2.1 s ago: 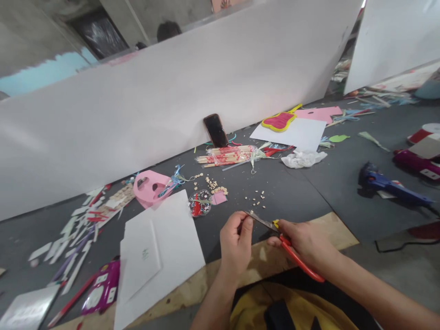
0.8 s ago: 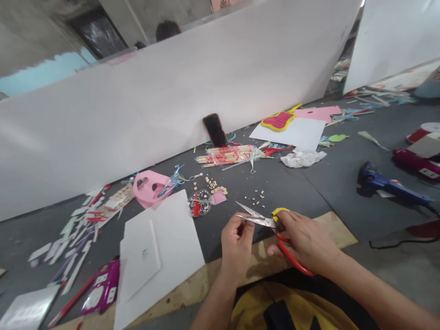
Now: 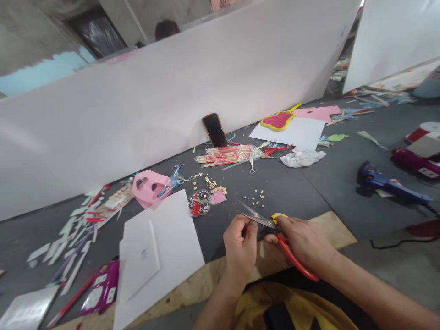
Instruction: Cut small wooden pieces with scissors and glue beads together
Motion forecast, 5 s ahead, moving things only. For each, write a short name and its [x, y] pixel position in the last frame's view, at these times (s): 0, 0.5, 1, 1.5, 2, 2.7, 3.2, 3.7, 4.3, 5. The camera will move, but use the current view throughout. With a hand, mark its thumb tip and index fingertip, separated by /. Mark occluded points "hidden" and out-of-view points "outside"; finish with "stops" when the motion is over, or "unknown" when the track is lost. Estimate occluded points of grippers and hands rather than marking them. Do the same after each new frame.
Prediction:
scissors with red and yellow handles: [279, 232] [282, 234] [278, 228] [283, 233] [285, 233] [294, 221] [318, 188] stops
short wooden stick: [250, 219] [254, 211] [248, 218] [254, 212] [255, 212] [237, 210] [247, 211] [251, 200] [243, 197] [245, 196]
left hand: [252, 220]/[256, 228] [251, 218]/[255, 223] [254, 217]/[260, 227] [252, 220]/[258, 224] [252, 219]/[257, 219] [235, 215]/[241, 220] [247, 222]/[249, 223] [248, 205]/[250, 209] [236, 203]/[243, 195] [240, 197]/[247, 195]
right hand: [268, 230]/[277, 230] [271, 233]/[281, 238] [271, 229]/[276, 224] [267, 229]/[283, 240] [268, 233]/[292, 247] [290, 227]/[296, 220] [308, 192]/[317, 194] [247, 199]/[256, 206] [261, 190]/[260, 193] [265, 191]/[258, 196]

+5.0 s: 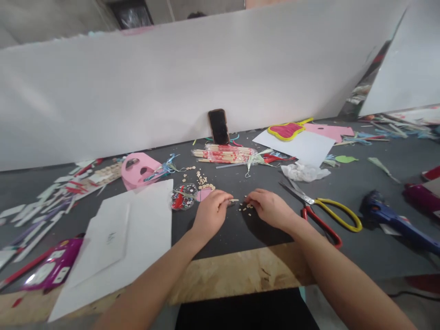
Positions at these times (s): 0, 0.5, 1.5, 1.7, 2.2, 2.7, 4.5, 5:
scissors with red and yellow handles: [318, 207] [318, 207] [318, 207] [318, 207] [318, 207] [318, 207] [331, 210] [273, 242]
short wooden stick: [234, 200] [241, 185] stops
left hand: [227, 199]/[235, 198] [248, 201]/[248, 199] [228, 208]/[232, 208] [227, 207]/[231, 207] [233, 206]/[237, 209] [232, 206]/[236, 209] [230, 205]/[231, 204] [236, 216]/[237, 217]
right hand: [256, 199]/[248, 202] [273, 175]/[266, 175] [254, 201]/[249, 203] [252, 201]/[247, 205] [243, 202]/[239, 206] [240, 204]/[236, 206] [329, 217]/[334, 208] [273, 253]/[265, 224]

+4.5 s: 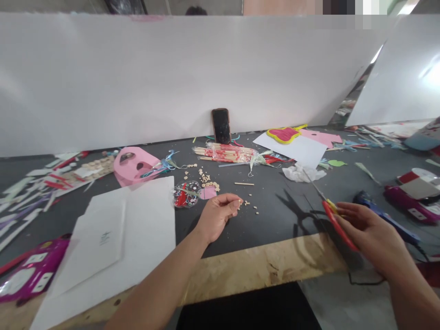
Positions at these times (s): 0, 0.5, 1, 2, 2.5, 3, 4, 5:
scissors with red and yellow handles: [329, 208] [279, 238] [277, 239] [311, 226] [309, 230] [307, 230] [301, 224] [301, 207]
blue hot glue gun: [382, 214] [382, 214] [382, 214] [382, 214] [382, 214] [382, 214] [382, 214] [373, 212]
left hand: [242, 202]/[240, 202] [249, 213]/[249, 214] [253, 218]/[251, 216] [237, 204]/[243, 202] [249, 203]/[250, 206] [236, 202]/[239, 201] [232, 210]/[235, 208] [231, 201]/[230, 200]
right hand: [331, 214]/[333, 206] [283, 247]/[275, 221] [282, 243]/[273, 225] [304, 233]/[310, 217] [306, 236]/[307, 218] [303, 239]/[304, 220] [297, 231]/[301, 214] [373, 216]/[376, 204]

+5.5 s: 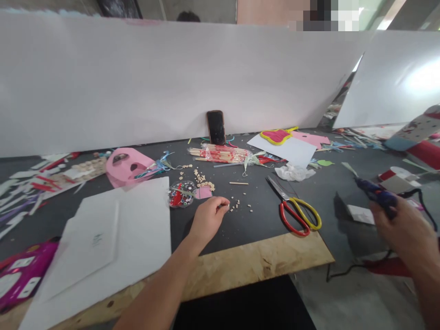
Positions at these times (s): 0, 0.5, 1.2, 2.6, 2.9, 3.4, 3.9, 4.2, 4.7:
blue hot glue gun: [378, 195] [347, 204] [295, 218] [285, 229] stops
left hand: [226, 206]/[230, 205] [226, 209]/[230, 210] [222, 201]/[228, 200] [244, 212]/[242, 210] stops

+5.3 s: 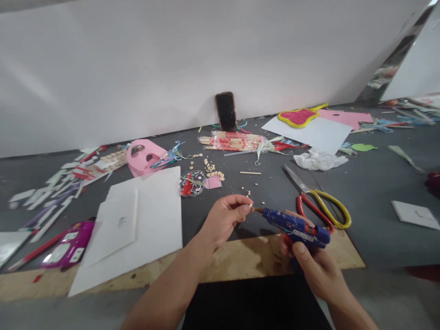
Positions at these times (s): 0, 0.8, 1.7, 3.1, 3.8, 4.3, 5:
blue hot glue gun: [297, 227] [315, 191] [308, 190] [308, 190] [308, 190] [310, 191] [364, 181]
small wooden bead piece: [251, 206] [230, 188] [226, 186] [241, 196] [237, 191] [245, 211] [247, 212]
left hand: [253, 205]/[251, 203] [231, 189]/[230, 186] [227, 187]/[227, 184] [239, 196]/[241, 196] [234, 192]/[235, 191] [244, 210]/[249, 211] [238, 202]/[243, 200]
right hand: [295, 237]/[283, 215] [306, 198]/[315, 171] [237, 196]/[238, 201] [245, 194]/[244, 202] [271, 193]/[269, 191] [308, 200]/[313, 187] [355, 193]/[349, 183]

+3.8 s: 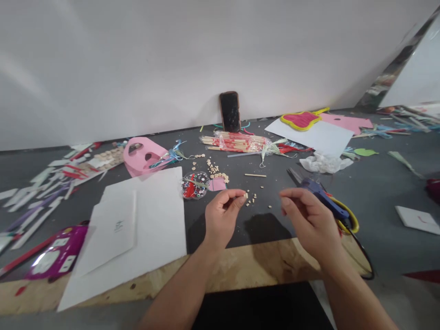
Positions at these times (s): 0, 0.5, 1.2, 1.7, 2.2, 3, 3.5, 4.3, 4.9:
blue hot glue gun: [322, 195] [318, 196] [377, 188] [348, 242] [328, 245] [337, 231] [342, 241] [330, 251] [323, 249]
small wooden bead piece: [246, 195] [252, 216] [253, 216] [253, 216] [256, 218] hidden hidden hidden hidden
small wooden bead piece: hidden hidden hidden hidden hidden hidden [272, 211] [268, 225] [268, 225]
left hand: [243, 196]/[244, 195] [251, 214]/[256, 215] [245, 205]/[249, 204] [260, 208]/[259, 210] [259, 218]/[255, 214] [267, 205]/[270, 207] [273, 212]/[271, 213] [271, 226]/[267, 225] [269, 226]/[266, 226]
right hand: [284, 198]/[280, 196] [316, 205]/[320, 191] [369, 200]/[360, 189] [352, 258]/[331, 247] [334, 263]/[313, 259] [342, 247]/[325, 235] [352, 258]/[325, 251] [340, 269]/[319, 279] [331, 269]/[313, 278]

